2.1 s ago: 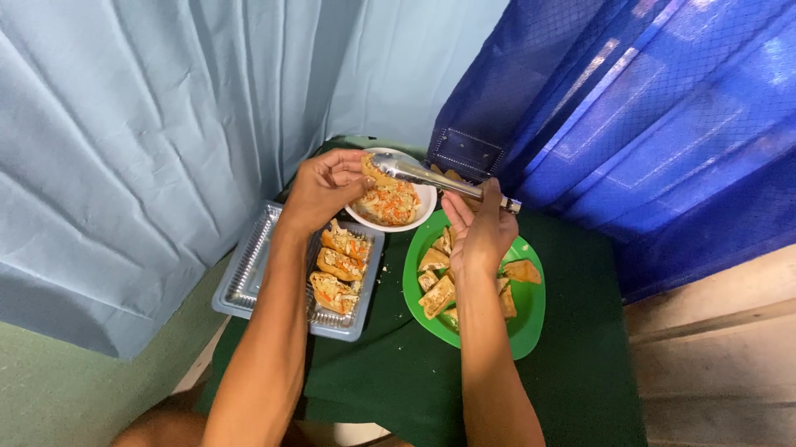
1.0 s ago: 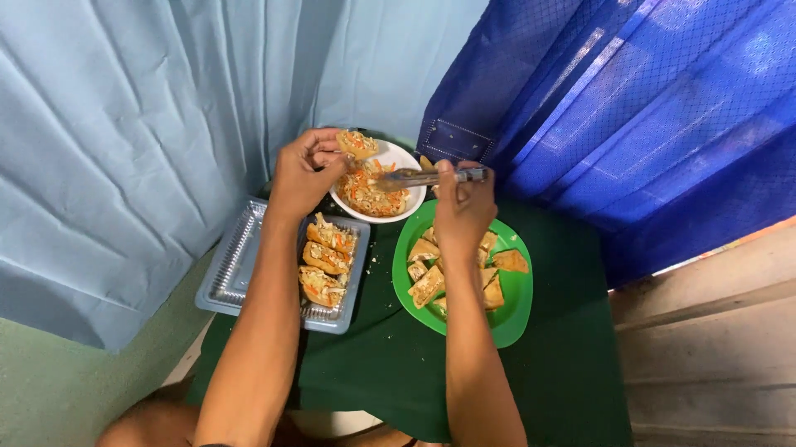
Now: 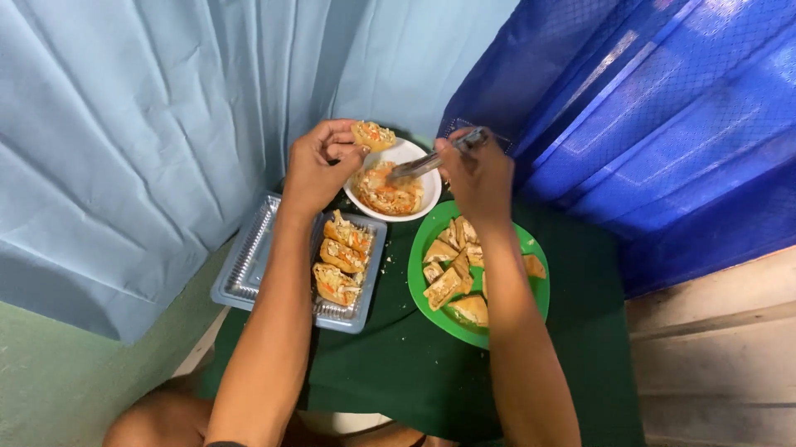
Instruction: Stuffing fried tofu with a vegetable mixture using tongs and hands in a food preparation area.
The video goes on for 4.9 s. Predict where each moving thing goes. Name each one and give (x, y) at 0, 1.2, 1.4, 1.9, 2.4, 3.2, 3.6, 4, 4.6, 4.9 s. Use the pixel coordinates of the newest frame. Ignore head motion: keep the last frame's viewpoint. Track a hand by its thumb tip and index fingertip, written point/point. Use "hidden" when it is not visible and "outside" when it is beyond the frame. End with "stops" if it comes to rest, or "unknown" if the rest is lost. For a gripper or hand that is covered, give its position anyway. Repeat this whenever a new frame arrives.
metal tongs: (435, 158) (457, 163) (474, 164) (475, 156) (417, 157) (464, 160) (468, 165) (456, 167) (446, 170) (466, 170)
stuffed fried tofu piece: (373, 137) (366, 138) (367, 144) (377, 151) (370, 142) (379, 152) (385, 153) (383, 157) (387, 162) (383, 155)
left hand: (364, 153)/(358, 127) (358, 154)/(351, 130) (358, 161)/(355, 133) (365, 166)/(364, 137) (363, 159)/(355, 133) (369, 169)/(366, 141) (373, 172)/(369, 142) (371, 174)/(370, 145) (378, 177)/(376, 147) (371, 173)/(370, 142)
right hand: (436, 145)/(452, 145) (485, 150)/(493, 153) (522, 157)/(522, 162) (530, 156)/(528, 162) (420, 144)/(437, 141) (519, 159)/(514, 164) (525, 161)/(508, 175) (507, 165)/(487, 179) (497, 169)/(478, 185) (523, 172)/(508, 186)

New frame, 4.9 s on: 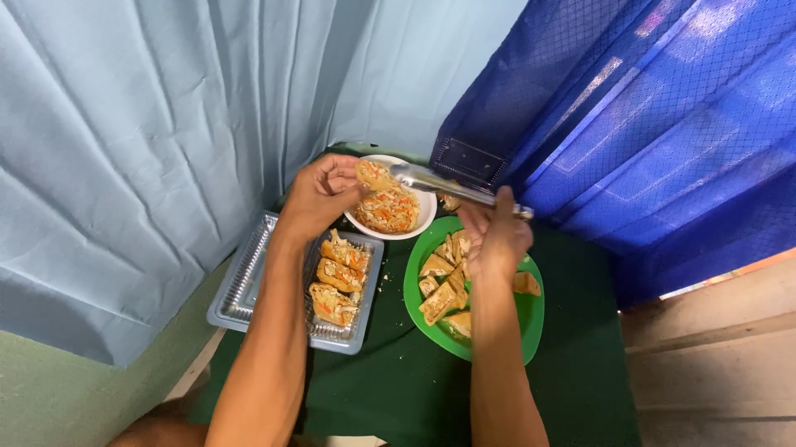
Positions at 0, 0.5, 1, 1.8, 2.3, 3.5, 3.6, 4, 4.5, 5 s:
metal tongs: (458, 190) (456, 186) (424, 180) (456, 190) (469, 184) (465, 183) (452, 185) (446, 192) (466, 195) (423, 215)
right hand: (512, 191)/(498, 205) (471, 166)/(483, 175) (450, 163)/(451, 169) (487, 176)/(488, 184) (518, 181)/(515, 183) (523, 184)/(510, 195) (511, 183)/(495, 200) (492, 188)/(476, 203) (509, 186)/(507, 194) (428, 226)/(452, 216)

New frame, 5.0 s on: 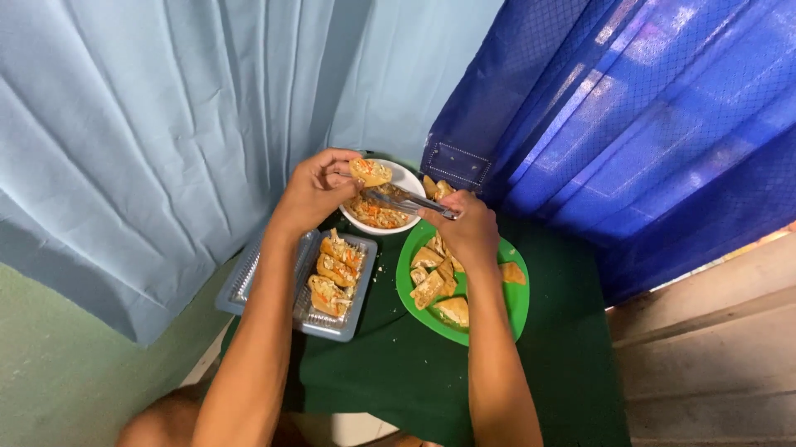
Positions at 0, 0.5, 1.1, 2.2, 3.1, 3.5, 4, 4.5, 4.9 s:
stuffed fried tofu piece: (371, 173) (326, 226) (332, 281) (330, 288) (317, 286) (315, 293) (319, 295) stops
left hand: (359, 188)/(361, 156) (316, 248)/(310, 210) (318, 309)/(318, 274) (319, 315)/(313, 289) (302, 310)/(301, 275) stops
right hand: (418, 213)/(441, 205) (370, 291)/(377, 288) (373, 295)/(371, 290) (368, 296)/(364, 287) (367, 288)/(364, 275) (343, 306)/(358, 268) (354, 284)/(354, 269) (370, 280)/(364, 268) (373, 278)/(362, 266)

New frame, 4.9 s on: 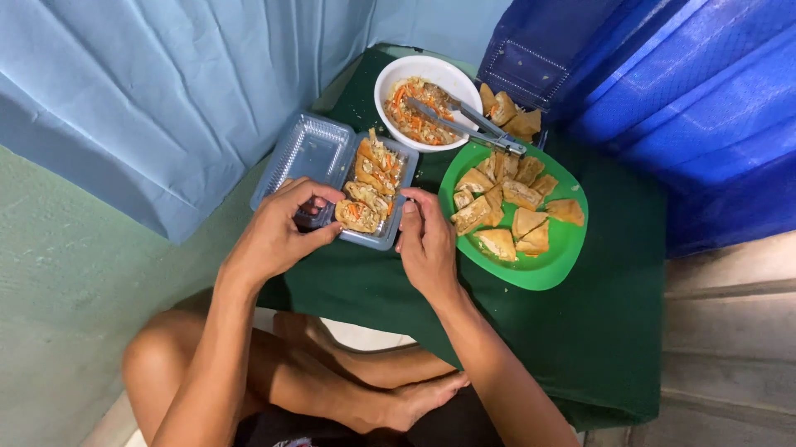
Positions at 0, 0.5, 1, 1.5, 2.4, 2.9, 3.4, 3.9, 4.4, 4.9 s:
stuffed fried tofu piece: (358, 216) (356, 218) (357, 219) (358, 219) (362, 223) (362, 223) (362, 223) (362, 223) (339, 221) (349, 221)
left hand: (337, 231)/(338, 201) (337, 231)/(339, 203) (335, 229)/(342, 205) (338, 230)/(349, 204) (297, 183)/(297, 166) (287, 177)/(276, 162) (284, 171)/(280, 165) (282, 187)/(295, 180) (268, 180)/(288, 176) (268, 168)/(290, 162)
right hand: (414, 207)/(402, 193) (417, 205)/(403, 193) (402, 207)/(398, 193) (388, 218)/(391, 206) (403, 206)/(415, 195) (399, 211)/(411, 203) (411, 208)/(405, 210) (412, 205)/(405, 210) (400, 196)/(399, 202) (401, 192)/(408, 179)

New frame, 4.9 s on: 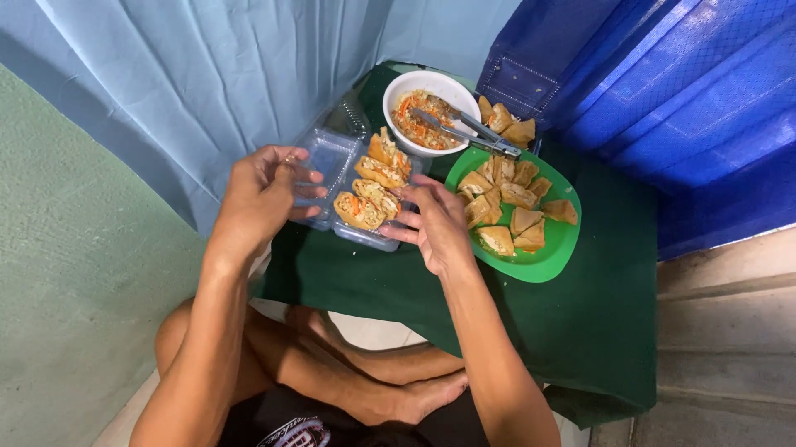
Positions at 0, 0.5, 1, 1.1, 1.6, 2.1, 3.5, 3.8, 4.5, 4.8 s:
stuffed fried tofu piece: (358, 212) (393, 194) (509, 154) (523, 142) (554, 109) (568, 97) (490, 102) stops
clear plastic clamshell container with stuffed tofu: (352, 173) (386, 147) (533, 115) (556, 108) (587, 95) (600, 86) (524, 98) (527, 98) (528, 99) (522, 101)
left hand: (286, 162)/(306, 158) (340, 122)/(356, 121) (506, 72)/(509, 74) (524, 64)/(524, 70) (562, 43)/(563, 57) (591, 40)/(546, 62) (497, 82)/(484, 70) (505, 89)/(491, 76) (494, 101)/(500, 87) (495, 88)/(503, 71)
right hand: (406, 186)/(412, 177) (455, 179)/(434, 168) (581, 166)/(563, 162) (589, 166)/(577, 156) (598, 146)/(600, 144) (609, 136)/(597, 139) (565, 146)/(562, 143) (566, 145)/(570, 139) (564, 144)/(568, 138) (596, 142)/(600, 136)

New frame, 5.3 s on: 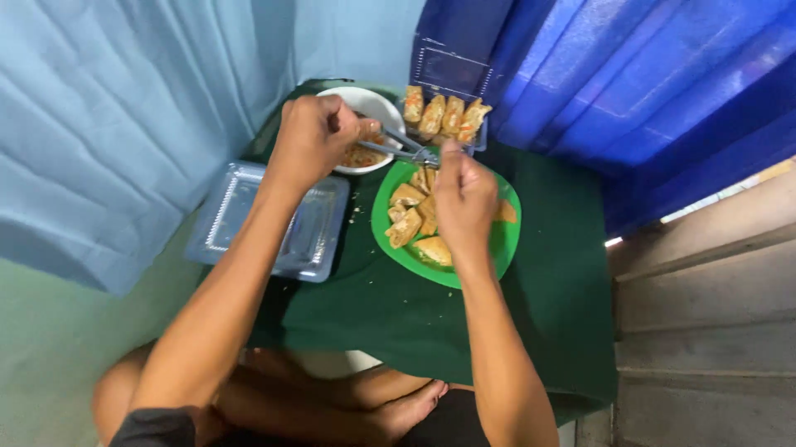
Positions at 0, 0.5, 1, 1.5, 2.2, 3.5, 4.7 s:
left hand: (365, 124)/(349, 136) (305, 205)/(306, 155) (291, 156)/(278, 123) (323, 207)/(322, 166) (246, 209)/(250, 232) (322, 268)/(313, 231) (270, 225)/(273, 213)
right hand: (451, 151)/(437, 196) (306, 168)/(298, 133) (268, 187)/(273, 145) (281, 176)/(283, 132) (314, 211)/(308, 199) (347, 226)/(327, 189) (326, 225)/(322, 196)

